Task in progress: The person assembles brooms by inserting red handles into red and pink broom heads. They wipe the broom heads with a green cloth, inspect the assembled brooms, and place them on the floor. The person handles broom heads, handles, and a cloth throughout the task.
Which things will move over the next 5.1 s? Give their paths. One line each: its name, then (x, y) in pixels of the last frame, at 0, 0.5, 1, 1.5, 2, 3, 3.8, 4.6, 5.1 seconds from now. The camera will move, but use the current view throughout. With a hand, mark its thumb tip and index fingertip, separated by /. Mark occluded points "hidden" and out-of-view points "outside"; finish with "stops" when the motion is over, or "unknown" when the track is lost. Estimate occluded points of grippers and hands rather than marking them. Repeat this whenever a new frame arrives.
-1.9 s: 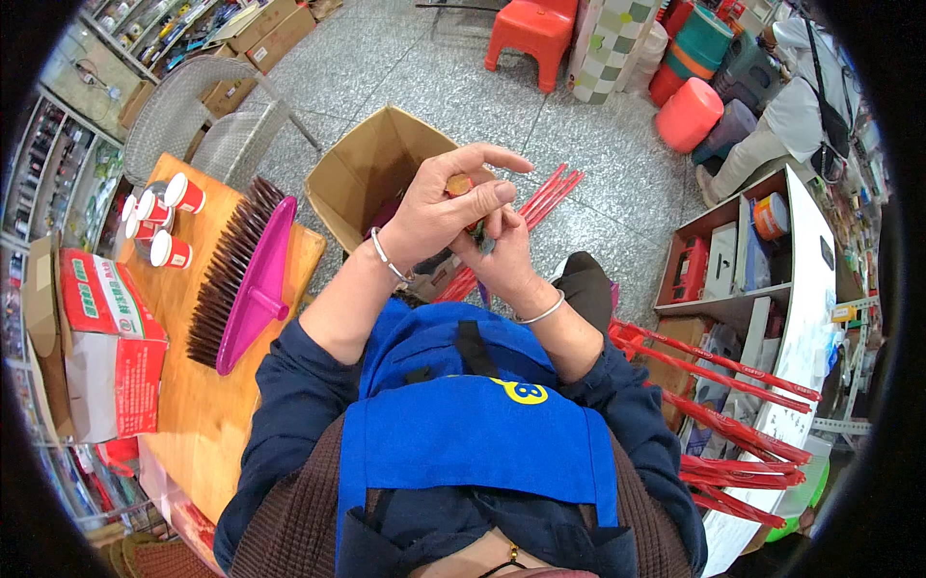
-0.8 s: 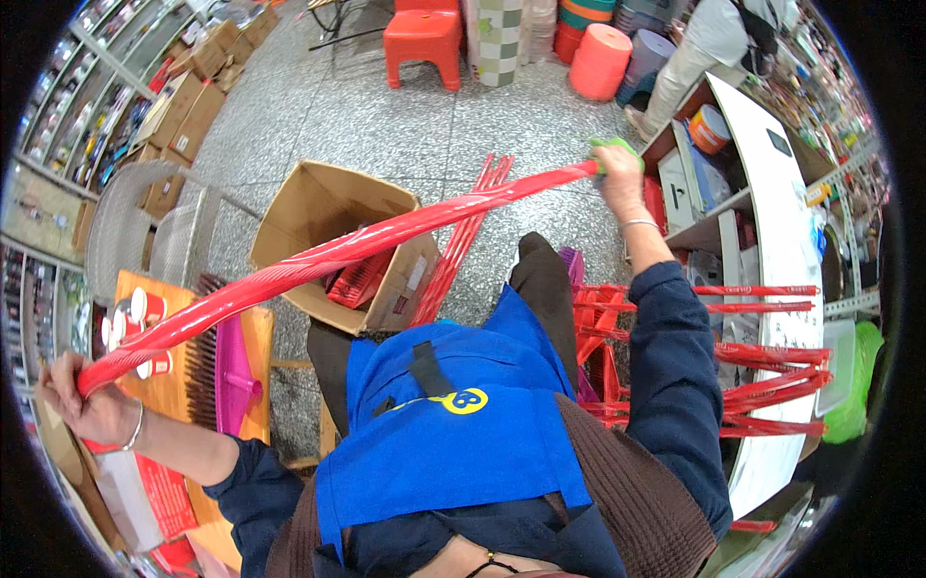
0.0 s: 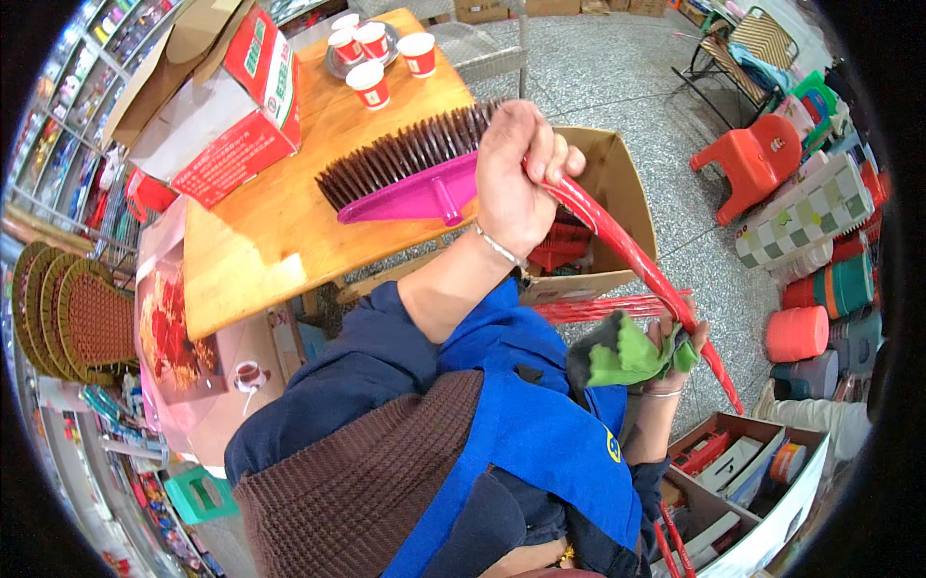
red broom handle: (651, 275) (672, 328) (667, 345) (659, 349) (669, 354) (674, 352) (652, 288) (624, 298) (606, 289)
pink broom head with brown bristles: (412, 173) (412, 173) (412, 173) (429, 169) (445, 150) (466, 130) (416, 119) (447, 95) (520, 117)
green and gray cloth: (619, 354) (651, 372) (635, 374) (631, 379) (637, 382) (639, 390) (605, 346) (577, 333) (587, 290)
left hand: (513, 104)/(540, 118) (438, 261)/(444, 258) (431, 227)/(446, 228) (414, 193)/(423, 195) (438, 164)/(452, 165) (487, 135)/(507, 138) (449, 114)/(490, 110) (524, 119)/(538, 132) (596, 158)/(600, 172)
right hand: (712, 331)/(683, 291) (715, 355)/(705, 341) (692, 366)/(686, 349) (686, 373)/(678, 355) (702, 387)/(697, 363) (706, 412)/(710, 381) (689, 310)/(667, 290) (624, 292)/(611, 293) (582, 277)/(613, 263)

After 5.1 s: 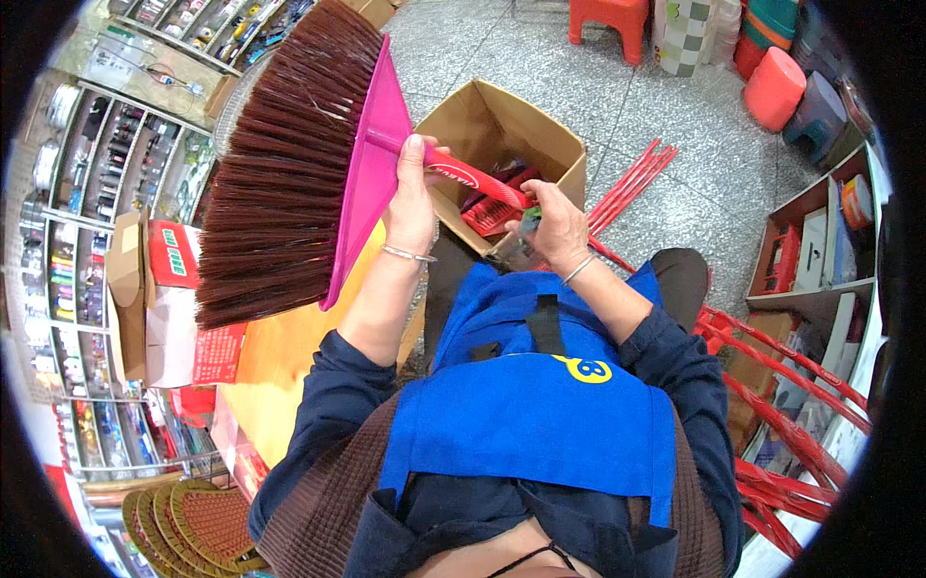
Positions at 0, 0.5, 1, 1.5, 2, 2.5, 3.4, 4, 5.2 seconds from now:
red broom handle: (543, 214) (515, 226) (536, 229) (551, 213) (536, 216) (545, 204) (540, 219) (540, 221) (543, 211)
pink broom head with brown bristles: (326, 171) (350, 101) (384, 113) (421, 82) (509, 105) (433, 98) (415, 130) (420, 133) (424, 126)
green and gray cloth: (527, 228) (529, 263) (546, 268) (552, 262) (563, 271) (555, 267) (552, 275) (561, 282) (569, 279)
left hand: (408, 137)/(430, 139) (397, 126)/(418, 117) (456, 112)/(478, 102) (427, 125)/(434, 102) (442, 129)/(467, 116) (450, 186)/(440, 149) (435, 195)/(432, 169) (461, 183)/(440, 150) (483, 210)/(470, 168)
right hand: (516, 221)/(527, 189) (505, 233)/(501, 213) (519, 234)/(523, 215) (533, 216)/(544, 201) (531, 233)/(531, 215) (532, 219)/(538, 198) (530, 232)/(538, 211) (534, 236)/(543, 219) (539, 227)/(548, 214)

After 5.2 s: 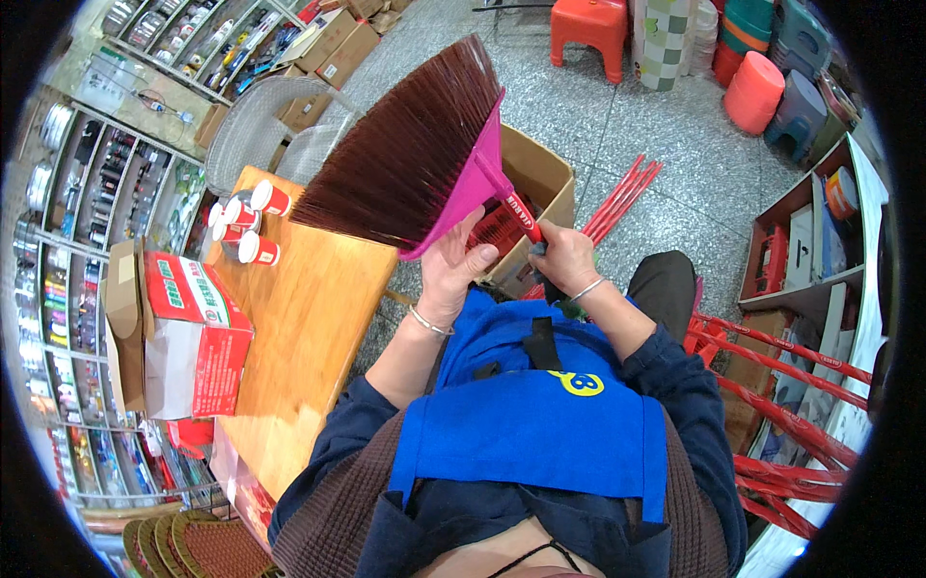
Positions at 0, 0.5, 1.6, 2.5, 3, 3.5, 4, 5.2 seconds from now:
red broom handle: (535, 236) (537, 245) (535, 249) hidden hidden hidden (572, 210) hidden
pink broom head with brown bristles: (420, 159) (422, 164) (493, 123) (523, 162) (518, 184) (511, 161) (530, 154) (566, 141)
green and gray cloth: (564, 301) (573, 305) (574, 302) (573, 298) (570, 289) (574, 285) (578, 281) (598, 274)
left hand: (479, 240)/(466, 199) (457, 226)/(446, 195) (431, 179)/(443, 166) (549, 278)/(490, 177) (555, 301)/(546, 242) (538, 262)/(517, 208) (544, 263)/(542, 228) (505, 205)/(496, 156)
right hand: (532, 252)/(541, 238) (532, 263)/(536, 246) (529, 269)/(532, 254) (542, 222)/(564, 220) (544, 226)/(563, 218) (539, 218)/(554, 208) (546, 210)/(559, 201) (573, 209)/(581, 204)

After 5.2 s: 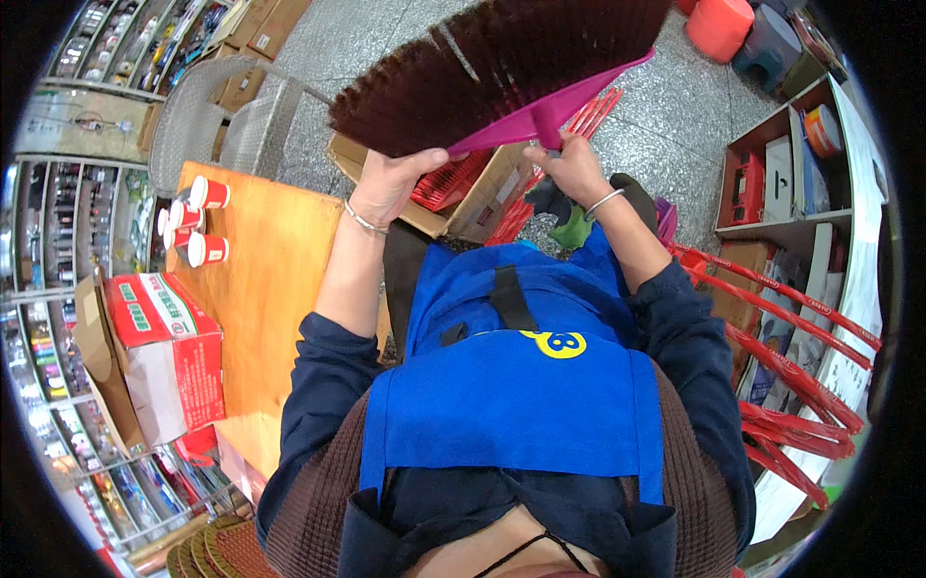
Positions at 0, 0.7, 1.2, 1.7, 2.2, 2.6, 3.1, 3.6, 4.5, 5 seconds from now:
red broom handle: hidden hidden hidden hidden hidden hidden hidden (542, 169) (430, 80) outside
pink broom head with brown bristles: (506, 79) (482, 97) (479, 134) (470, 140) (479, 130) (507, 114) (516, 112) (542, 81) (112, 29) (101, 87)
green and gray cloth: (561, 217) (524, 209) (540, 225) (547, 226) (558, 231) (562, 233) (564, 235) (541, 233) (597, 157) (558, 213)
left hand: (443, 160)/(427, 106) (492, 204)/(479, 158) (498, 243)/(488, 198) (480, 268)/(471, 213) (437, 263)/(428, 185) (423, 237)/(409, 155) (401, 211)/(386, 121) (502, 196)/(504, 156) (408, 32)/(399, 13) outside
right hand: (526, 151)/(534, 143) (518, 142)/(524, 140) (523, 155)/(523, 150) (521, 170)/(521, 172) (532, 186)/(546, 186) (537, 194)/(548, 189) (539, 199)/(548, 192) (510, 169)/(514, 173) (605, 101)/(604, 97) (601, 157)/(603, 54)

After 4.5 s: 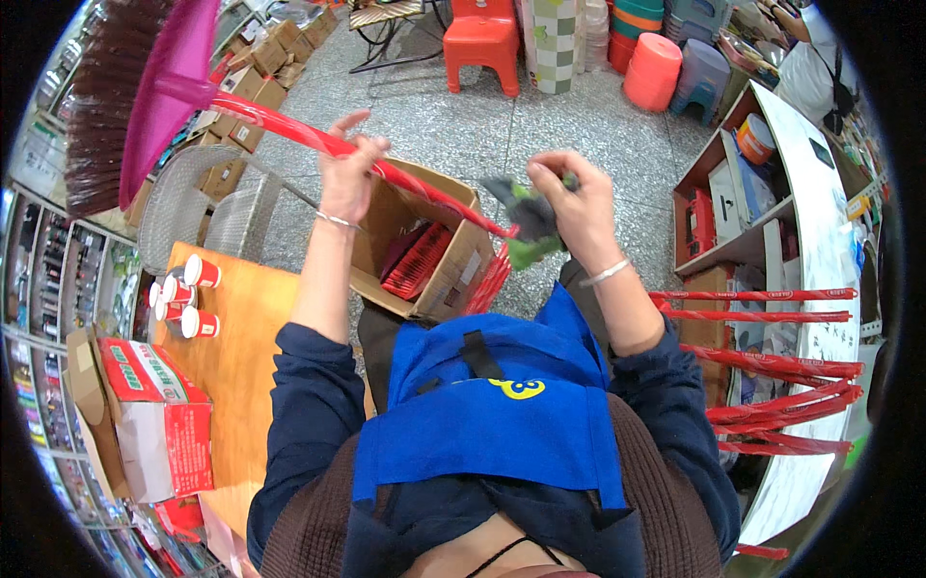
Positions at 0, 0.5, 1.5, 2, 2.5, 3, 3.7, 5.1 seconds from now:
red broom handle: (394, 175) (487, 70) (754, 294) (742, 274) (729, 238) (744, 266) (731, 274) (736, 275)
pink broom head with brown bristles: (142, 94) (143, 146) (614, 196) (628, 218) (617, 232) (619, 248) (623, 249) (633, 240)
green and gray cloth: (530, 221) (497, 267) (680, 307) (670, 280) (670, 263) (680, 273) (675, 296) (539, 346)
left hand: (375, 135)/(368, 117) (256, 57)/(268, 50) (486, 267)/(494, 258) (471, 284)/(475, 277) (476, 281)/(479, 275) (483, 280)/(486, 277) (486, 291)/(488, 287) (423, 294)/(423, 311)
right hand: (529, 174)/(530, 171) (520, 215)/(521, 136) (730, 262)/(728, 259) (703, 240)/(703, 238) (690, 224)/(690, 226) (711, 243)/(710, 254) (706, 261)/(697, 263) (537, 328)/(537, 333)

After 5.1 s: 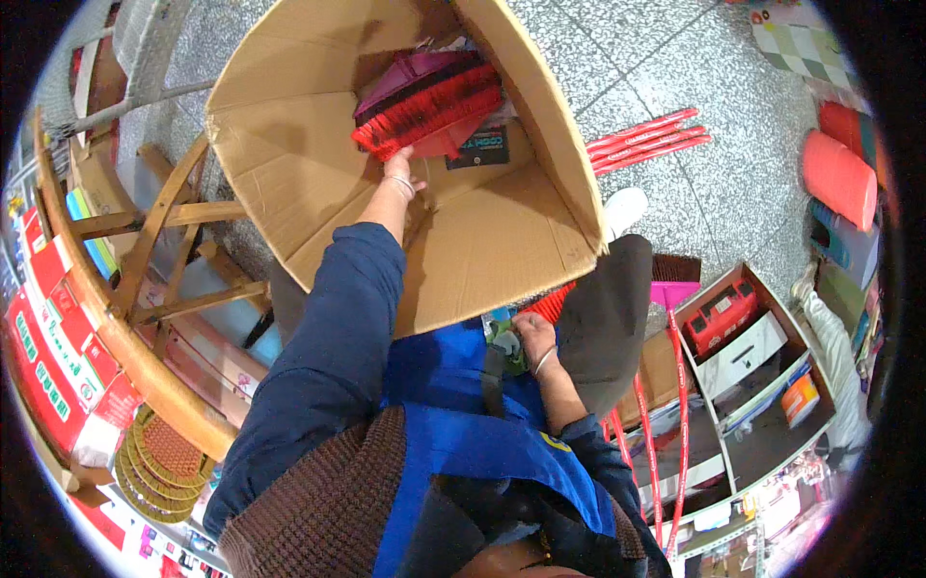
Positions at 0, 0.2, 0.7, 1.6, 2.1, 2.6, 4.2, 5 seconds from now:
green and gray cloth: (503, 341) (505, 354) (505, 357) (504, 332) (519, 352) (455, 346) (455, 344) (472, 374)
bunch of red and pink broom heads: (428, 104) (429, 108) (428, 110) (449, 137) (412, 153) (404, 255) (524, 339) (513, 321)
left hand: (410, 143)/(399, 154) (388, 135)/(387, 146) (391, 136)/(373, 138) (432, 185)/(425, 187) (361, 151)/(363, 167) (371, 387)/(387, 392) (511, 515)/(502, 504) (560, 518)/(553, 505)
right hand: (516, 319)/(512, 319) (515, 323)/(511, 319) (507, 320)/(509, 311) (517, 308)/(511, 304) (542, 322)/(533, 313) (440, 298)/(492, 253) (531, 362)/(543, 356) (533, 387)/(554, 352)

